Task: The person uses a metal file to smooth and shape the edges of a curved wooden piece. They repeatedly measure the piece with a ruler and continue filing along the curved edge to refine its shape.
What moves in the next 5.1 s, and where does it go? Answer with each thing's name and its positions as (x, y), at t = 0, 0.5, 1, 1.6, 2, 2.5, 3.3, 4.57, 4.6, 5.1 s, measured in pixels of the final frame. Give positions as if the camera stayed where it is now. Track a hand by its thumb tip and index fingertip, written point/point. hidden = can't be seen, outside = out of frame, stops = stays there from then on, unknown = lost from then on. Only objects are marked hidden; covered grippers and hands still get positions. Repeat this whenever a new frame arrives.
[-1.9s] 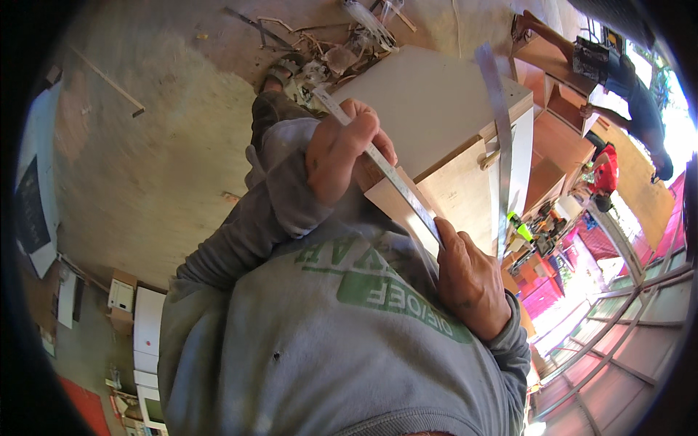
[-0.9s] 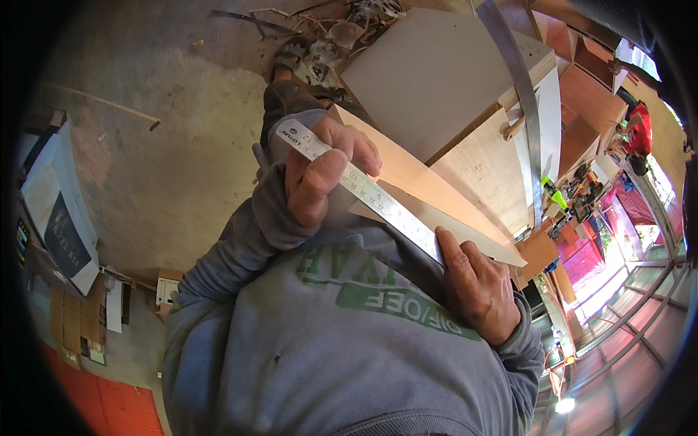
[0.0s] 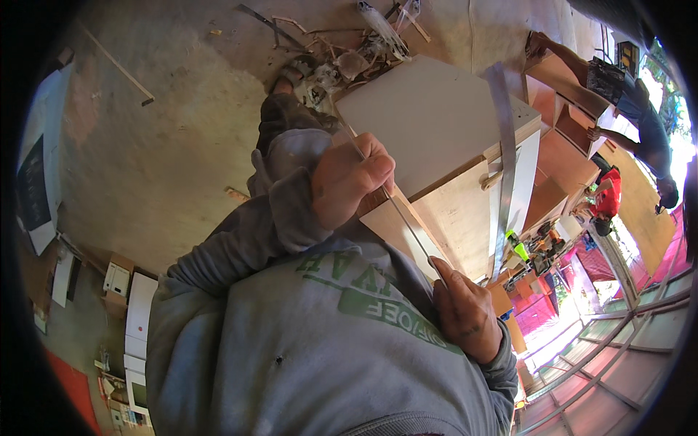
short steel ruler: (387, 196) (392, 197) (393, 190) (388, 196) (385, 197) (374, 188) (446, 219) (384, 248) (385, 246) (385, 217)
left hand: (385, 160)/(378, 173) (388, 159)/(384, 176) (386, 149)/(381, 170) (378, 151)/(368, 173) (374, 156)/(367, 174) (360, 148)/(355, 156) (367, 218)/(374, 199) (312, 199)/(377, 186) (309, 200)/(376, 186) (310, 194)/(371, 174)
right hand: (442, 295)/(433, 260) (437, 288)/(432, 260) (436, 276)/(429, 251) (432, 286)/(428, 261) (437, 294)/(430, 262) (416, 269)/(419, 241) (444, 304)/(462, 279) (419, 314)/(424, 306) (419, 313)/(424, 304) (416, 272)/(421, 266)

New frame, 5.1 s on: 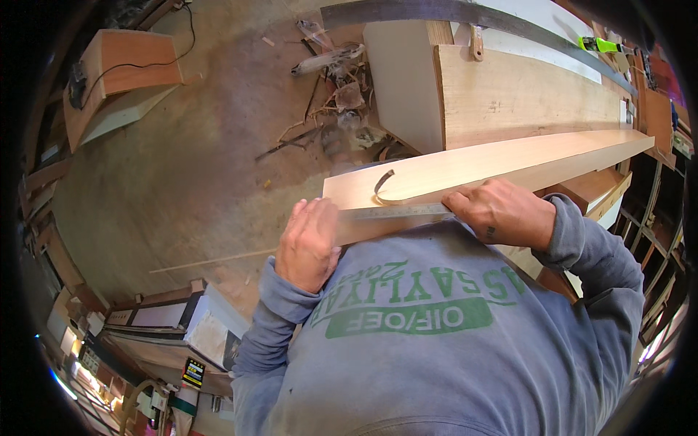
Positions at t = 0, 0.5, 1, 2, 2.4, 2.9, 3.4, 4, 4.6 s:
short steel ruler: (382, 213) (415, 220) (418, 216) (431, 195) (467, 191) (480, 198) (473, 187) (501, 184) (526, 179)
left hand: (331, 245)/(336, 205) (357, 229)/(361, 206) (355, 234)/(356, 210) (377, 216)/(378, 204) (397, 223)/(419, 186) (408, 227)/(422, 186) (415, 230)/(425, 185) (458, 206)/(462, 181) (477, 198)/(486, 173)
right hand: (471, 215)/(467, 208) (506, 239)/(510, 232) (506, 219)/(510, 216) (513, 195)/(515, 191) (541, 214)/(547, 213) (549, 210)/(557, 210) (533, 187)/(540, 184) (559, 191)/(563, 187) (579, 192)/(581, 186)

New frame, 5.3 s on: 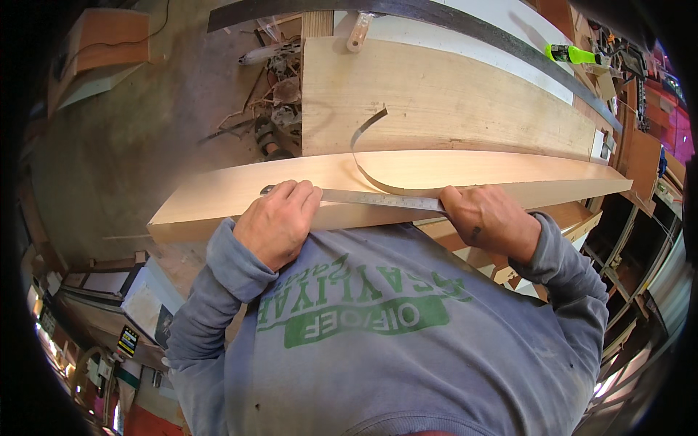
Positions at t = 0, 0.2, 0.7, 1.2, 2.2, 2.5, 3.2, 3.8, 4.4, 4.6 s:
short steel ruler: (362, 197) (367, 190) (354, 189) (321, 186) (177, 240) (178, 234) (166, 244) (162, 239) (160, 233) (157, 231)
left hand: (295, 227)/(315, 190) (297, 219)/(314, 185) (298, 229)/(317, 184) (332, 183)/(329, 164) (135, 254)/(154, 236) (141, 245)/(159, 231) (124, 254)/(144, 242) (123, 249)/(143, 239) (124, 236)/(143, 231) (121, 236)/(143, 231)
right hand: (446, 210)/(456, 203) (438, 209)/(457, 192) (449, 191)/(430, 155) (371, 250)/(329, 206) (245, 234)/(247, 187) (244, 231)/(249, 187) (225, 240)/(233, 189) (221, 245)/(227, 189) (229, 239)/(223, 190) (223, 236)/(215, 187)

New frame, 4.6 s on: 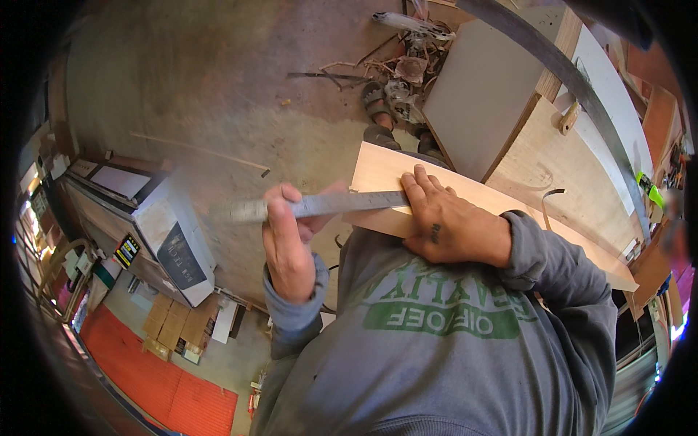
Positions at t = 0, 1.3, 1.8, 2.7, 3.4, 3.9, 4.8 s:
short steel ruler: (324, 204) (367, 65) (335, 213) (351, 256) (334, 243) (324, 214) (337, 244)
left hand: (267, 197)/(297, 194) (363, 212)/(366, 163) (355, 239)/(345, 183) (352, 248)/(341, 235) (332, 232)/(318, 216) (313, 202)/(316, 197) (328, 237)/(322, 226)
right hand: (412, 238)/(415, 182) (436, 147)/(436, 152) (424, 222)/(407, 192) (355, 182)/(322, 168) (346, 166)/(330, 139) (379, 156)/(365, 149) (421, 216)/(396, 193)

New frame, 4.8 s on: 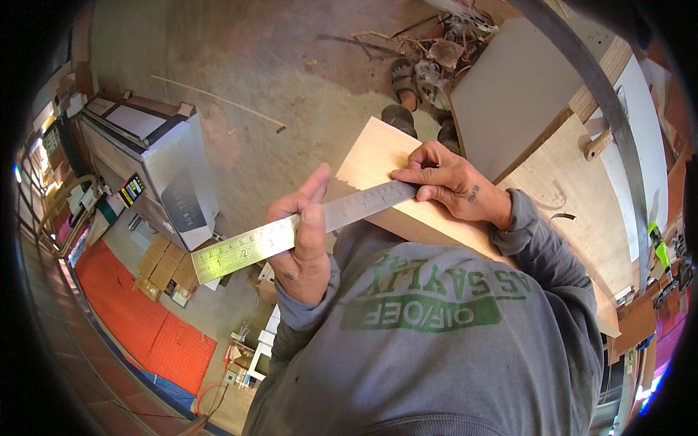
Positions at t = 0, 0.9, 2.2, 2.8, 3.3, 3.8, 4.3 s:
short steel ruler: (320, 220) (309, 214) (315, 182) (311, 155) (476, 40) (426, 146) (424, 109)
left hand: (308, 214)/(306, 200) (299, 205)/(296, 196) (302, 168)/(298, 160) (297, 145)/(301, 136) (348, 183)/(356, 152) (347, 161)/(354, 151) (346, 141)/(350, 137)
right hand: (416, 208)/(395, 178) (404, 197)/(384, 173) (409, 191)/(389, 171) (406, 164)/(392, 151) (526, 204)/(522, 175) (452, 260)/(466, 232) (455, 245)/(459, 217)

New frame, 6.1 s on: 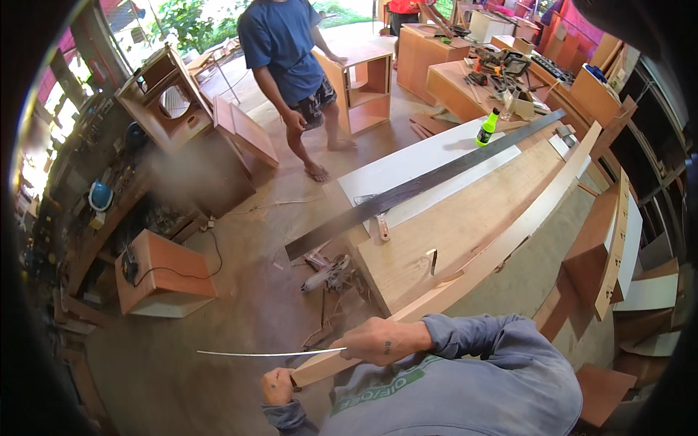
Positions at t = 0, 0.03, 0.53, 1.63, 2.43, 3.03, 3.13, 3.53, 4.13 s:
short steel ruler: (275, 354) (272, 354) (247, 359) (299, 281) (297, 333) (311, 406) (311, 405) (313, 409) (298, 407)
left hand: (287, 370)/(296, 373) (286, 369)/(296, 372) (296, 378)/(298, 368) (297, 361)/(302, 361) (306, 368)/(301, 365) (305, 388)/(303, 384) (302, 390)/(302, 385) (297, 379)/(282, 383) (293, 389)/(289, 385)
right hand: (355, 358)/(336, 349) (350, 359)/(332, 349) (316, 364)/(302, 357) (298, 346)/(285, 336) (334, 332)/(314, 331) (333, 359)/(306, 373) (326, 357)/(301, 368) (300, 373)/(315, 380) (298, 364)/(302, 376)

